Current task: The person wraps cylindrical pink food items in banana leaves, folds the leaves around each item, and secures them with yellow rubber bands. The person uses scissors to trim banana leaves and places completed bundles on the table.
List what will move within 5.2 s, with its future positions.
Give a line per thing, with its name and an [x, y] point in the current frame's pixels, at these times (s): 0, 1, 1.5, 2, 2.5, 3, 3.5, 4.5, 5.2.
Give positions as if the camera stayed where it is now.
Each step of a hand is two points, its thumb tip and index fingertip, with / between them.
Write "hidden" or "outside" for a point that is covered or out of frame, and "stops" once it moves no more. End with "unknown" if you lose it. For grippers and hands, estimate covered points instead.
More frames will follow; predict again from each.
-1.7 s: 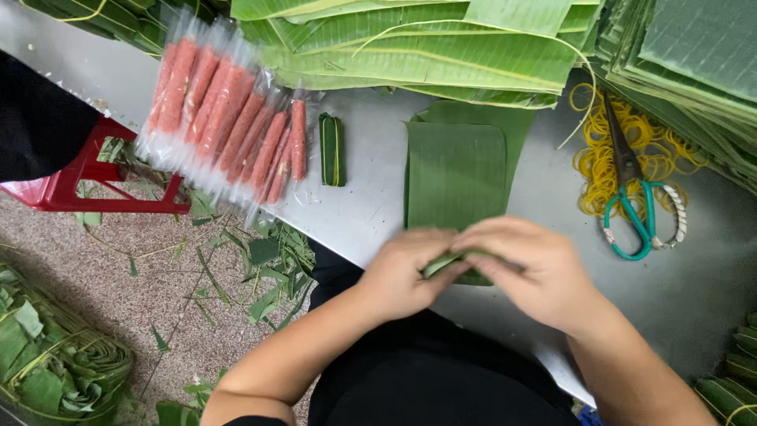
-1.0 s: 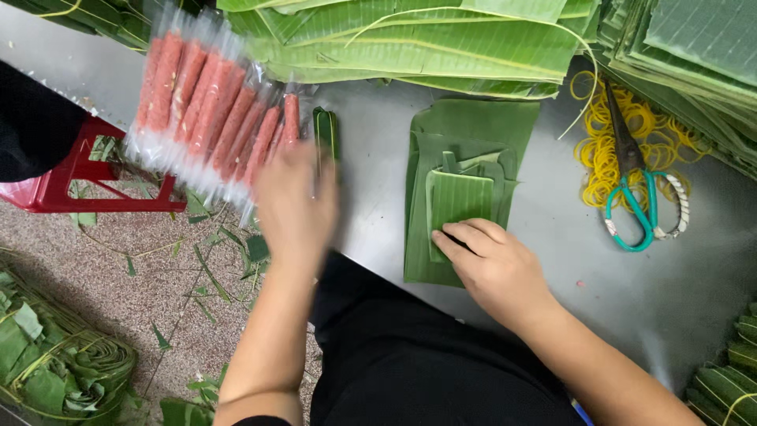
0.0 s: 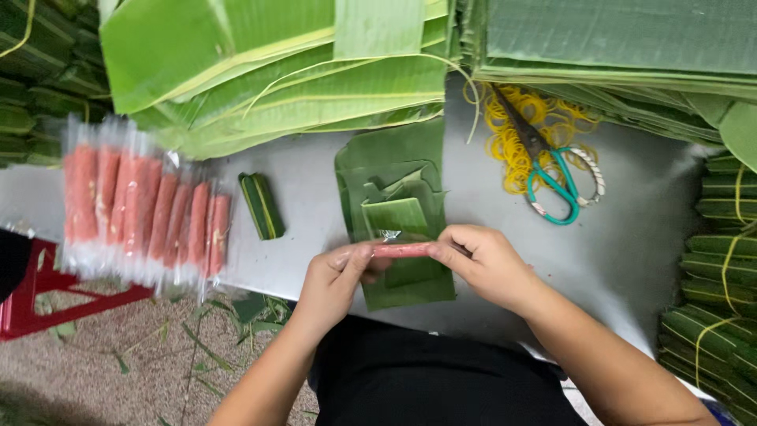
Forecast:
folded banana leaf lining pieces: [397, 222] [400, 223] [410, 218] [399, 240] [398, 253] [411, 228] hidden hidden hidden
dark banana leaf wrapper: [396, 189] [396, 189] [396, 189] [404, 201] [405, 215] [414, 244] [399, 246] [397, 199] [465, 90]
left hand: [372, 251]/[383, 249] [400, 252]/[396, 242] [404, 245]/[405, 227] [396, 321]/[408, 294] [395, 326]/[404, 295] [399, 250]/[395, 241] [400, 264]/[397, 242] [392, 216]/[398, 176] [462, 107]/[486, 79]
right hand: [431, 252]/[437, 258] [425, 264]/[415, 240] [426, 249]/[424, 228] [422, 263]/[410, 241] [435, 323]/[415, 257] [421, 257]/[427, 234] [418, 262]/[410, 236] [414, 214]/[409, 177] [465, 144]/[502, 53]

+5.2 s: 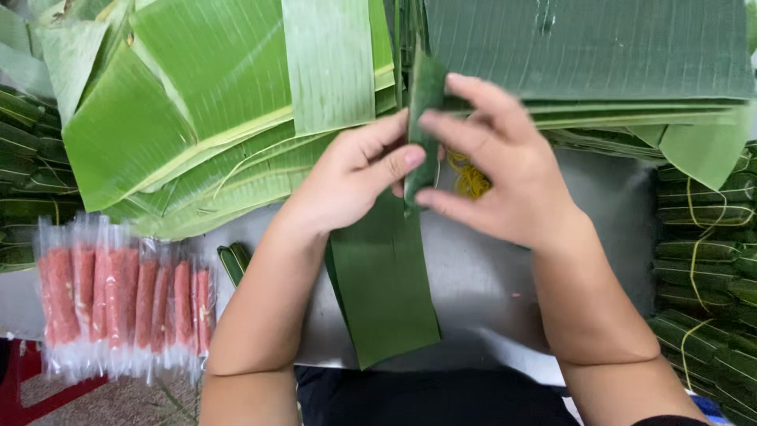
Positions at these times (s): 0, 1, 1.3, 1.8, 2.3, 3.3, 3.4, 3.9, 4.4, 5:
dark banana leaf wrapper: [423, 130] [446, 196] [427, 247] [401, 317] [410, 330] [361, 317] [357, 316] [330, 324] [364, 306] [303, 292]
yellow rubber band: hidden hidden hidden hidden hidden hidden [419, 257] [398, 286] [371, 302] [367, 312]
left hand: [420, 152]/[439, 121] [437, 202]/[452, 150] [434, 205]/[477, 188] [409, 347]/[388, 280] [425, 360]/[380, 283] [385, 367]/[353, 264] [370, 369]/[355, 262] [323, 377]/[352, 269] [398, 337]/[344, 253] [341, 315]/[308, 251]
right hand: [429, 184]/[443, 105] [429, 209]/[427, 166] [439, 211]/[443, 178] [401, 276]/[387, 277] [392, 286]/[381, 292] [449, 186]/[451, 184] [435, 248]/[436, 242] [452, 233]/[474, 259] [417, 356]/[411, 347] [448, 366]/[435, 355]

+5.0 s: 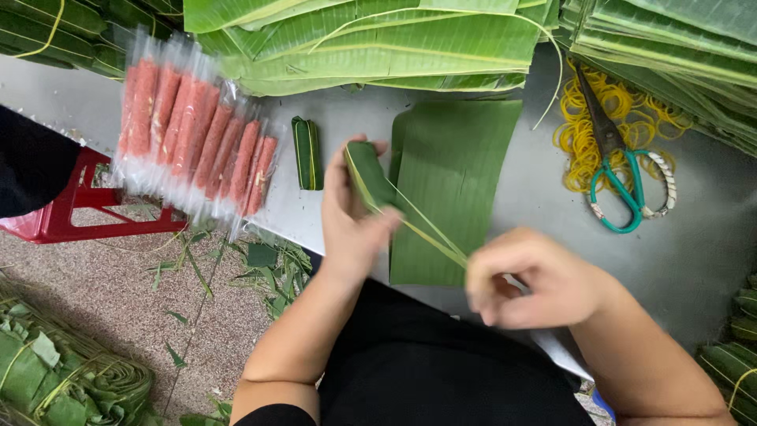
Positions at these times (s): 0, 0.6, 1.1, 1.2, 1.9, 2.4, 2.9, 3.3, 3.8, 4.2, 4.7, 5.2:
dark banana leaf wrapper: [370, 178] [434, 209] [392, 277] [339, 231] [265, 168] stops
yellow rubber band: [420, 227] [424, 219] [387, 275] [349, 231] hidden hidden hidden hidden hidden hidden hidden hidden
pale banana leaf strip: [468, 6] [468, 6] [468, 6] [468, 6] [323, 146] [287, 167] [350, 148] [296, 164] [331, 139] [324, 161] [331, 169] [375, 193]
large bright green banana leaf: [278, 11] [278, 11] [278, 11] [278, 11] [278, 11] [278, 11] [278, 11] [278, 11] [278, 11] outside [333, 13] [359, 42]
thin pale leaf rib strand: hidden hidden hidden hidden [343, 296] [581, 194] [189, 368] hidden hidden hidden hidden hidden
left hand: [396, 218]/[374, 149] [460, 258]/[415, 167] [379, 316]/[396, 216] [347, 276]/[334, 186] [301, 159]/[346, 129] [290, 167]/[303, 149] [379, 209]/[383, 190] [313, 177]/[319, 169] [337, 191]/[377, 163] [326, 191]/[350, 143] [318, 158]/[336, 127] [266, 157]/[311, 115]
right hand: [488, 306]/[475, 293] [457, 265]/[437, 222] [440, 218]/[423, 217] [440, 171]/[433, 155] [416, 224]/[404, 213] [705, 129]/[674, 171] [397, 217]/[420, 213] [523, 163]/[504, 170] [338, 214]/[332, 183] outside [397, 58]/[402, 54] [431, 78]/[432, 41]

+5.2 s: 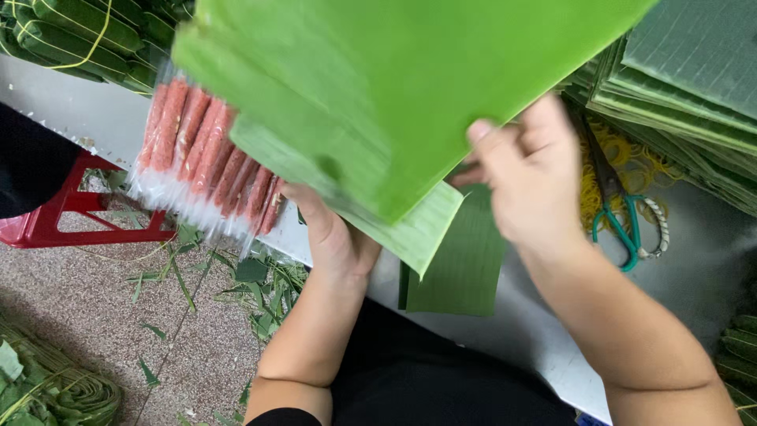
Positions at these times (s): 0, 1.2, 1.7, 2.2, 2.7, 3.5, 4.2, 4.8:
pale banana leaf strip: [396, 219] hidden hidden hidden [480, 192] stops
large bright green banana leaf: [402, 77] [458, 55] stops
bright green banana leaf piece: hidden [459, 292] [457, 309] [487, 235] [459, 227] [466, 226] [463, 226] [461, 231]
pink sausage in plastic sleeve: [272, 207] [272, 207] [272, 207] [272, 207] [288, 191] [466, 256] [472, 261] hidden
left hand: [302, 178]/[347, 140] [423, 233]/[453, 225] [476, 305]/[475, 295] [371, 228]/[365, 212] [287, 203]/[273, 197] [427, 246]/[432, 230] [446, 272]/[446, 251] [454, 268]/[458, 246]
right hand: [479, 122]/[483, 87] [451, 296]/[428, 266] [465, 301]/[488, 278] [508, 271]/[500, 249] [441, 293]/[433, 260] [491, 277]/[477, 261] [473, 288]/[474, 258] [476, 269]/[480, 244]

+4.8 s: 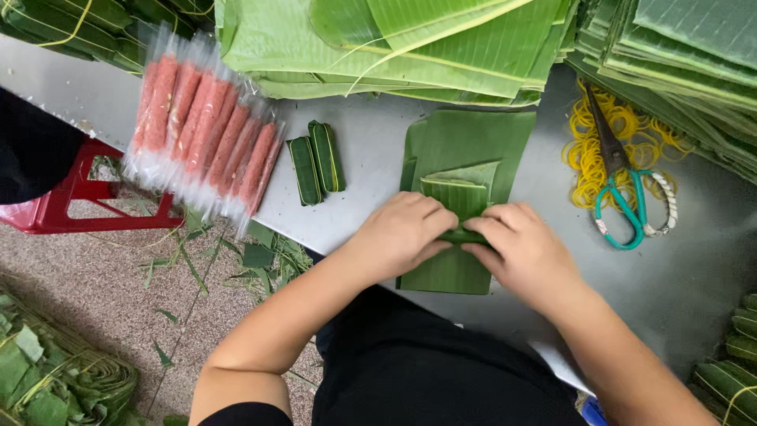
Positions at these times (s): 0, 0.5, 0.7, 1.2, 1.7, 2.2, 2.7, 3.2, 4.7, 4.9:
pale banana leaf strip: [473, 174] [473, 174] [469, 202] [464, 206] [466, 209] hidden hidden hidden hidden hidden
bright green banana leaf piece: [454, 211] [449, 200] [444, 227] [442, 226] [453, 225] hidden hidden hidden hidden hidden
dark banana leaf wrapper: [467, 144] [463, 153] [464, 177] [460, 179] [458, 198] [458, 230] [458, 204] [452, 174] [442, 245] [442, 263]
left hand: [446, 248]/[449, 225] [430, 296]/[441, 270] [433, 290]/[436, 277] [426, 304]/[447, 258] [439, 251]/[438, 240] [450, 247]/[450, 223] [448, 219]/[445, 198] [448, 193]/[448, 151] [441, 289]/[440, 201] [437, 280]/[452, 216]
right hand: [469, 248]/[472, 223] [477, 230]/[469, 205] [469, 258]/[462, 228] [466, 304]/[458, 233] [468, 268]/[466, 236] [463, 252]/[462, 220] [463, 228]/[467, 211] [465, 196]/[466, 159] [442, 286]/[435, 224] [438, 295]/[430, 241]

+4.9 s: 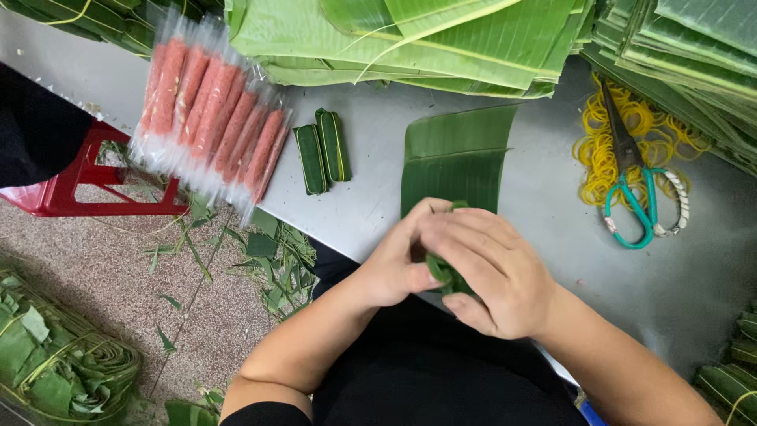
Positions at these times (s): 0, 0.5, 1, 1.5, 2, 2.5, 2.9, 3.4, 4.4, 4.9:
dark banana leaf wrapper: [447, 260] [454, 272] [464, 255] [470, 278] [456, 244] [451, 272] [417, 223] [409, 251] [381, 271] [283, 171]
yellow rubber band: hidden hidden hidden hidden [507, 187] [464, 226] [406, 227] [424, 252] [369, 272] hidden
left hand: [442, 278]/[458, 213] [437, 270]/[474, 243] [444, 285]/[472, 218] [464, 322]/[465, 225] [453, 300]/[458, 195] [439, 316]/[439, 216] [416, 278]/[421, 178] [448, 271]/[378, 218] [377, 323]/[380, 210] [311, 204]/[295, 180]
right hand: [443, 294]/[437, 239] [428, 285]/[431, 251] [480, 233]/[465, 224] [567, 152]/[569, 146] [528, 189]/[533, 188] [488, 226]/[478, 239] [429, 282]/[432, 271] [489, 234]/[444, 196] [445, 264]/[435, 240] [457, 255]/[454, 232]

